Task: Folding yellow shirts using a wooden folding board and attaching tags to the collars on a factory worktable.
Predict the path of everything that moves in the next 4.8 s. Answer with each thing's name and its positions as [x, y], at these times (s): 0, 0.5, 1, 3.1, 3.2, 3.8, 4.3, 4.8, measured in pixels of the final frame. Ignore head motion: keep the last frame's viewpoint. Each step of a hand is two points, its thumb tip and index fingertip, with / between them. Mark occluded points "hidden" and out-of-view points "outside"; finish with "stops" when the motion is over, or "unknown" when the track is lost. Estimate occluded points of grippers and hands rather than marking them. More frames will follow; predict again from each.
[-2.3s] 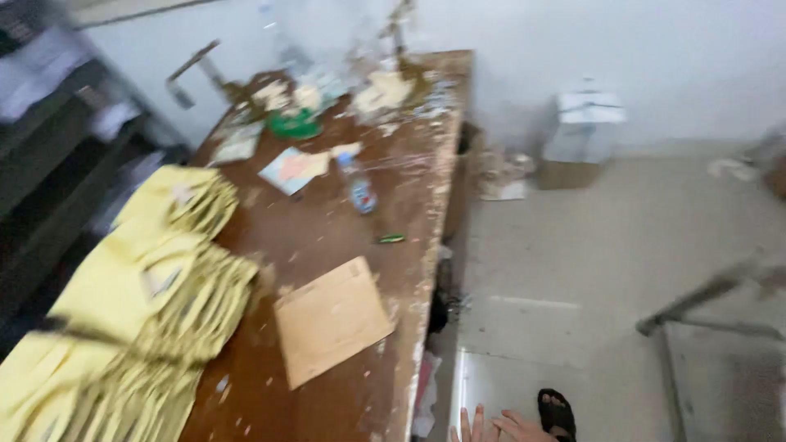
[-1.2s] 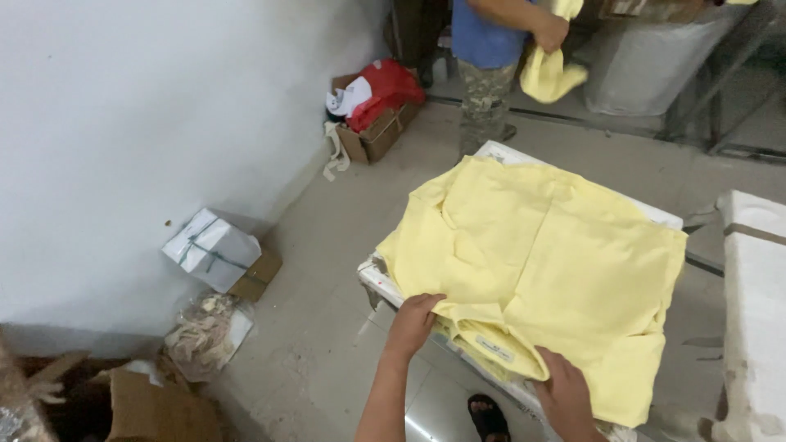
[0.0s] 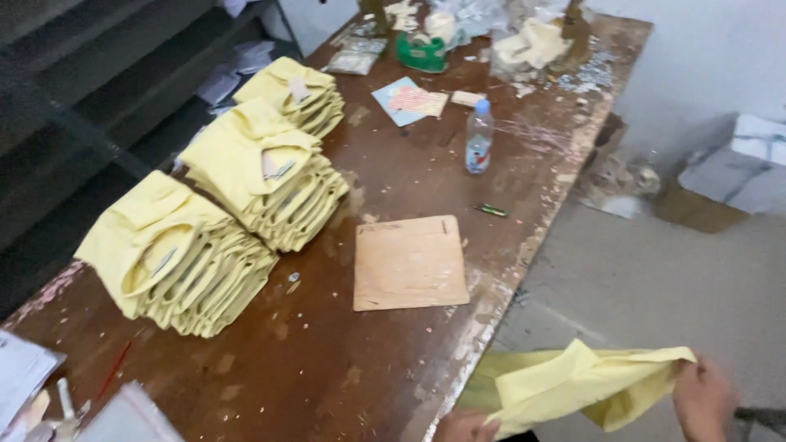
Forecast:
yellow collared shirt: [571, 387] [448, 245] [384, 328] stops
wooden folding board: [410, 263] [410, 263] [410, 263] hidden [378, 196] outside outside outside
right hand: [689, 360]/[680, 365] [342, 243]/[327, 238] [390, 322]/[377, 304] unknown

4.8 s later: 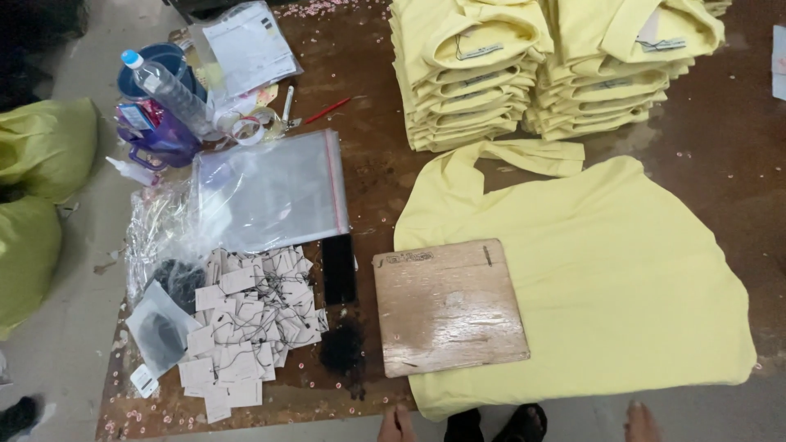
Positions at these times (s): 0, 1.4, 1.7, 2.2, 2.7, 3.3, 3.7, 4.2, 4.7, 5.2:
yellow collared shirt: [571, 289] [578, 278] [574, 276] [557, 268] [569, 276] [566, 278] [564, 280] [551, 268] [563, 289] [554, 296]
left hand: [402, 404]/[406, 410] [515, 392]/[510, 365] [537, 402]/[533, 373] [413, 420]/[398, 413] [492, 403]/[490, 385] [459, 362]/[456, 345] [454, 314]/[449, 301] [430, 206]/[405, 198] [431, 282]/[432, 277] [430, 286]/[428, 299]
right hand: [623, 389]/[629, 392] [558, 397]/[564, 361] [596, 377]/[609, 343] [650, 394]/[654, 377] [526, 415]/[510, 393] [643, 296]/[610, 283] [641, 277]/[633, 265] [607, 176]/[600, 161] [666, 281]/[663, 271] [681, 303]/[672, 295]

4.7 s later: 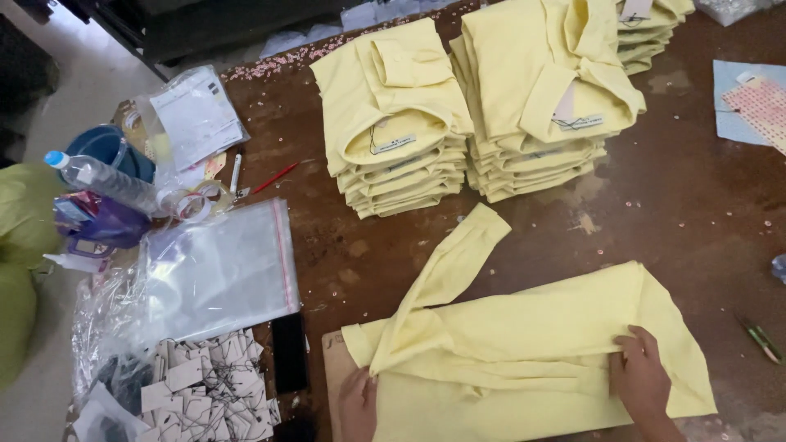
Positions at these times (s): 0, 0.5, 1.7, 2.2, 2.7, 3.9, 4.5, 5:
yellow collared shirt: [522, 356] [513, 364] [512, 346] [516, 345] [525, 372] [520, 372] stops
left hand: [373, 377]/[375, 368] [371, 383]/[371, 395] [413, 325]/[390, 303] [380, 371]/[393, 366] [381, 409]/[400, 395] [482, 385]/[473, 356] [709, 415]/[661, 366] [691, 428]/[660, 387]
right hand: [619, 354]/[615, 342] [637, 378]/[628, 367] [480, 249]/[486, 264] unknown

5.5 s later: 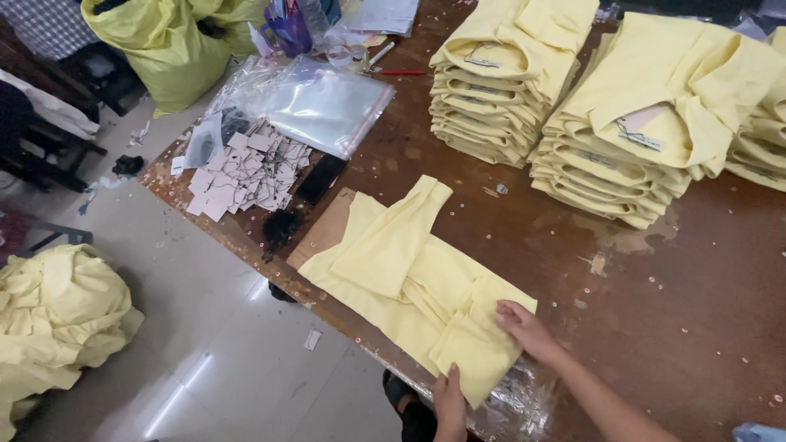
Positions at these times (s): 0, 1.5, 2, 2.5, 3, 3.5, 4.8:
yellow collared shirt: [420, 295] [366, 253] [362, 253] [401, 268] [406, 270] [408, 271] [404, 264]
wooden folding board: [324, 228] [324, 228] [331, 216] [410, 333] [414, 337] [414, 340] [545, 324]
left hand: [454, 366]/[460, 365] [296, 258]/[302, 271] [293, 244]/[290, 253] [349, 326]/[357, 316] [355, 302]/[350, 300] [355, 300]/[357, 304] [271, 175]/[274, 178]
right hand: [499, 316]/[496, 305] [330, 209]/[327, 197] [374, 208]/[379, 207] [442, 260]/[433, 264] [458, 287]/[465, 282] [458, 288]/[470, 288] [475, 335]/[502, 334]

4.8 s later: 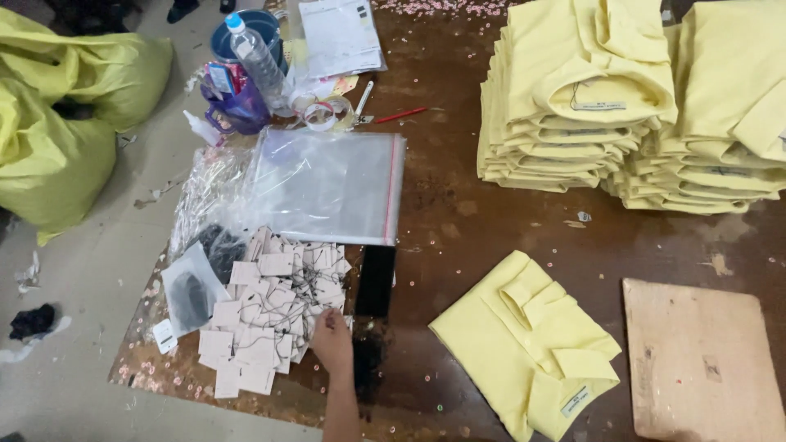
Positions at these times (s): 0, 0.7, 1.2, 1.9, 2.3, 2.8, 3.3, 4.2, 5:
yellow collared shirt: [526, 344] [534, 343] [541, 347] [541, 347] [515, 332] [522, 336] [524, 337] [538, 349] [529, 343]
pale pink hang tag with string: hidden [282, 253] [466, 313] [599, 392] [610, 402] [621, 412] [609, 407] [597, 433] outside
left hand: [334, 313]/[336, 312] [281, 264]/[291, 270] [473, 330]/[469, 332] [603, 410]/[597, 416] [557, 405]/[558, 392] [585, 406]/[583, 412] [590, 407]/[589, 408] [583, 396]/[570, 379] [602, 425]/[604, 399]
right hand: [698, 419]/[716, 400] [604, 384]/[597, 362] [596, 379]/[591, 360] [699, 408]/[688, 415] [620, 399]/[614, 403] [571, 398]/[573, 406] [568, 402]/[563, 394] [597, 424]/[593, 418] [583, 403]/[575, 395]

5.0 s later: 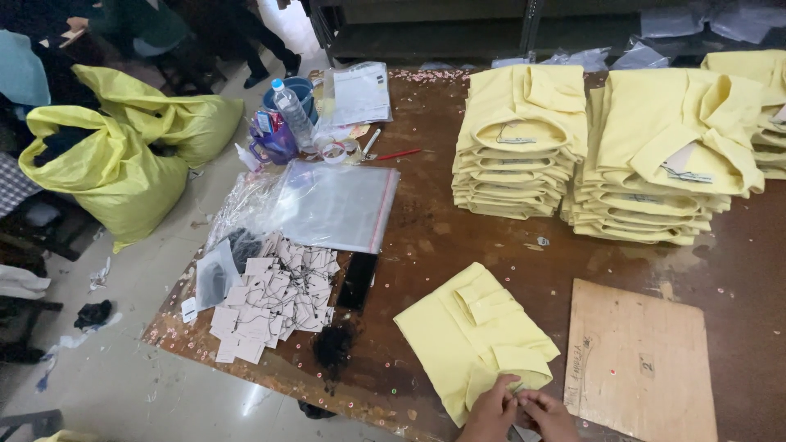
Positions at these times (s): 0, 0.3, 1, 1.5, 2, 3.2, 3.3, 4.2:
yellow collared shirt: [474, 340] [474, 340] [475, 340] [472, 340] [476, 334] [471, 322] [469, 311] [471, 322]
left hand: [511, 400]/[519, 381] [511, 397]/[518, 377] [511, 396]/[517, 377] [519, 399]/[520, 386] [492, 405]/[496, 384] [468, 403]/[485, 381] [473, 383]/[477, 373] [444, 370]/[437, 382]
right hand: [519, 401]/[515, 395] [517, 398]/[516, 396] [519, 401]/[517, 400] [522, 403]/[516, 401] [518, 421]/[526, 426] [538, 388]/[534, 369] [532, 385]/[530, 369] [492, 319]/[504, 305]

